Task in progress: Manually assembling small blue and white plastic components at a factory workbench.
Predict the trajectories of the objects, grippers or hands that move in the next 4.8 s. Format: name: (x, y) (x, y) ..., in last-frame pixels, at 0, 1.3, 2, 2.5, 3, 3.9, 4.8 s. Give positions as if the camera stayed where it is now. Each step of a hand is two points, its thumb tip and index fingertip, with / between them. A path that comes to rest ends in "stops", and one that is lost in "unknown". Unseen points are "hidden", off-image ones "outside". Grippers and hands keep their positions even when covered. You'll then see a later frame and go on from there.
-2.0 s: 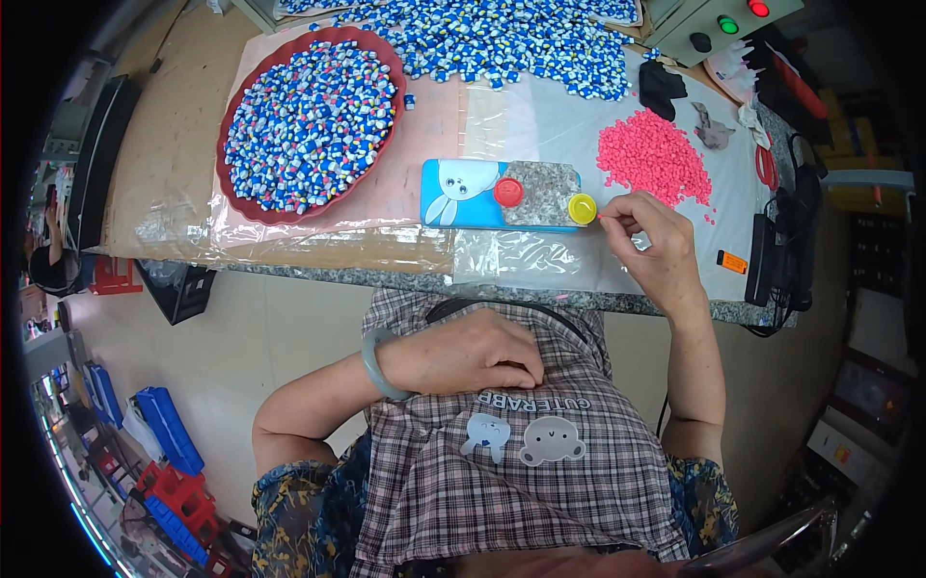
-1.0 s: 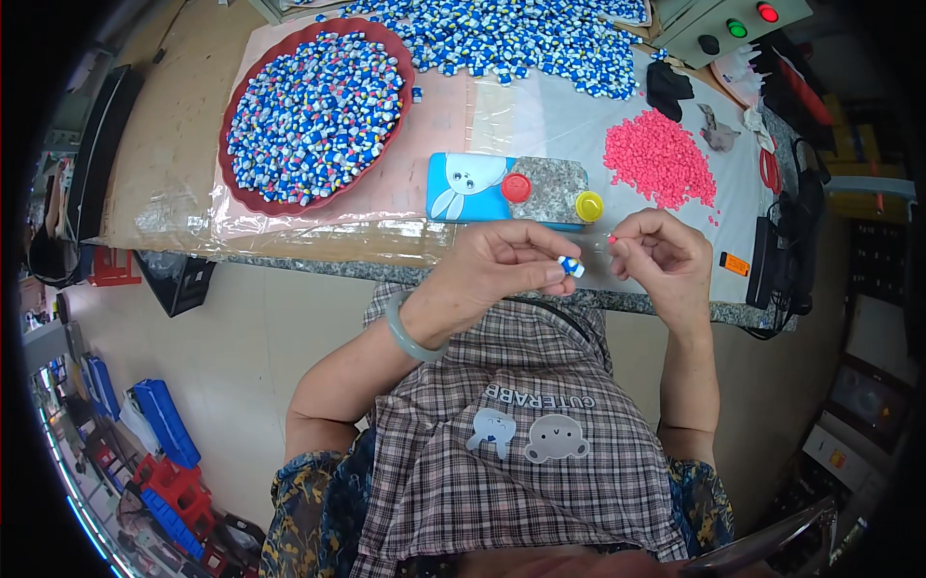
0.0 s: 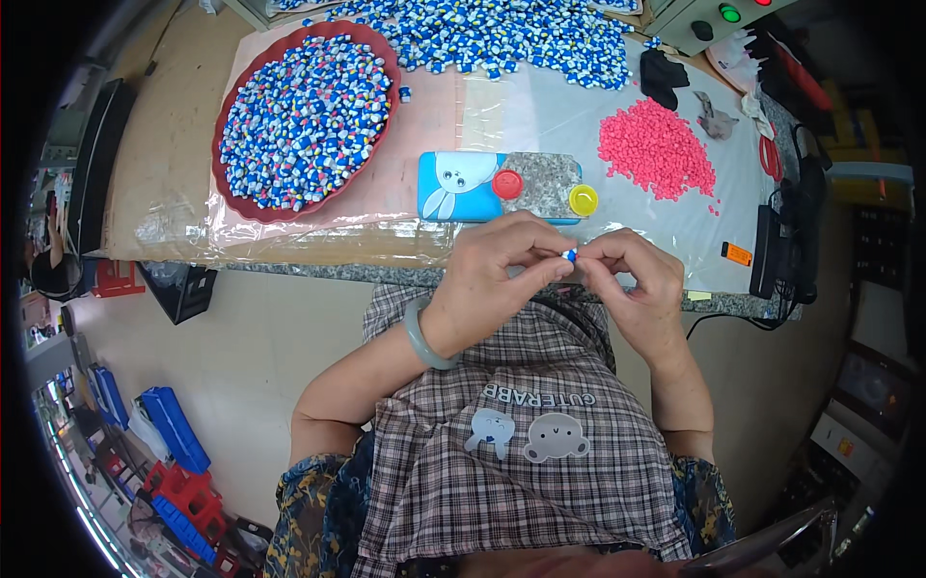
blue and white plastic component: hidden hidden (559, 199) (571, 255) (567, 257) (559, 262) (573, 250)
left hand: (563, 264)/(568, 244) (483, 78)/(494, 71) (561, 214)/(568, 195) (585, 267)/(584, 260) (583, 269)/(581, 266) (557, 260)/(581, 250) (564, 259)/(574, 233)
right hand: (586, 260)/(589, 253) (627, 193)/(634, 187) (627, 223)/(636, 213) (597, 260)/(608, 244) (595, 268)/(596, 257) (609, 212)/(611, 204) (601, 249)/(603, 242)

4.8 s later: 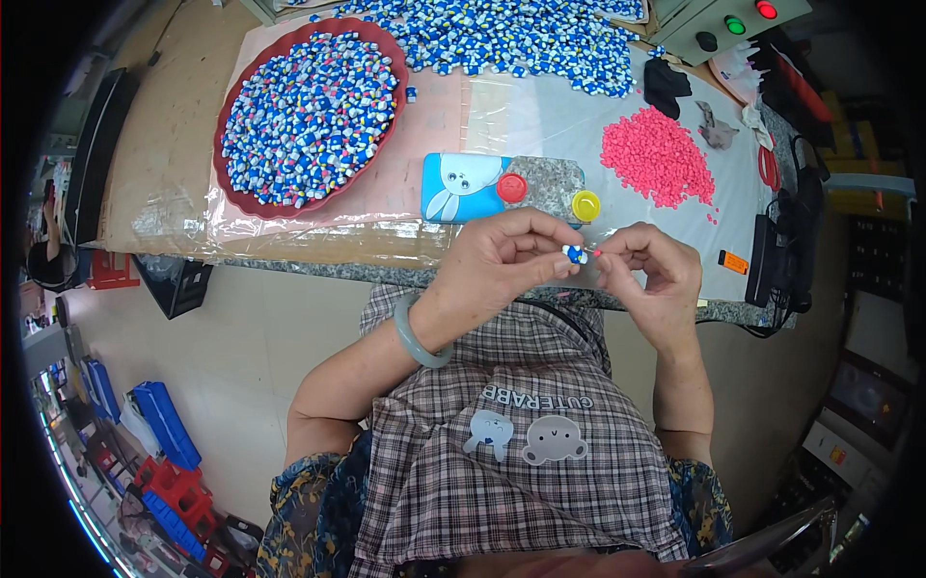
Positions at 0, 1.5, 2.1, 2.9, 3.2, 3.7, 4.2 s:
blue and white plastic component: hidden hidden hidden (583, 171) (576, 253) hidden hidden
small pink plastic piece: hidden hidden hidden (623, 234) (600, 261) (591, 272) (605, 249)
left hand: (567, 263)/(577, 237) (377, 144)/(379, 119) (562, 84)/(568, 83) (574, 180)/(589, 173) (583, 269)/(590, 260) (584, 275)/(584, 274) (575, 270)/(585, 267)
right hand: (603, 254)/(605, 247) (642, 200)/(640, 190) (633, 202)/(635, 195) (623, 238)/(637, 230) (608, 263)/(624, 251) (599, 276)/(601, 266) (613, 250)/(618, 243)

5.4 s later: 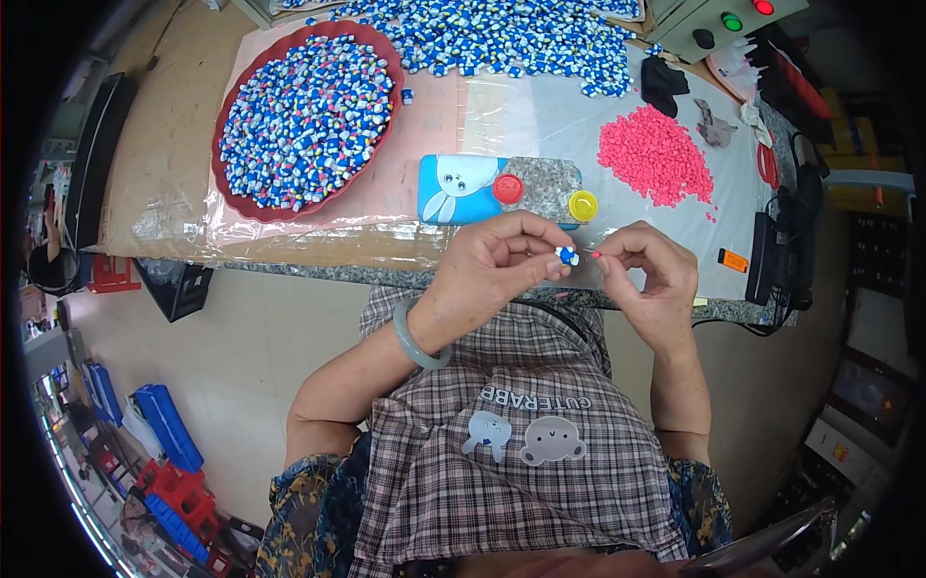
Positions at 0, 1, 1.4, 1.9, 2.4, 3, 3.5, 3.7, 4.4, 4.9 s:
small pink plastic piece: (595, 254) (560, 264) hidden hidden hidden hidden hidden hidden hidden hidden
blue and white plastic component: hidden hidden hidden hidden (602, 110) (566, 257) (565, 262) (564, 265) (563, 272) (573, 260)
small pink plastic piece: hidden hidden hidden hidden hidden (592, 264) (587, 269) (586, 269) (597, 250) (605, 236)
left hand: (556, 264)/(564, 239) (532, 252)/(545, 240) (336, 97)/(340, 68) (583, 92)/(593, 91) (587, 112)/(600, 101) (581, 268)/(581, 258) (578, 277)/(577, 275) (582, 275)/(576, 273) (557, 271)/(576, 263) (561, 265)/(571, 246)
right hand: (601, 256)/(604, 250) (582, 260)/(587, 251) (654, 201)/(659, 195) (639, 207)/(642, 202) (627, 228)/(635, 223) (593, 273)/(602, 260) (595, 274)/(600, 266) (592, 277)/(597, 267) (604, 219)/(609, 213) (610, 241)/(611, 233)

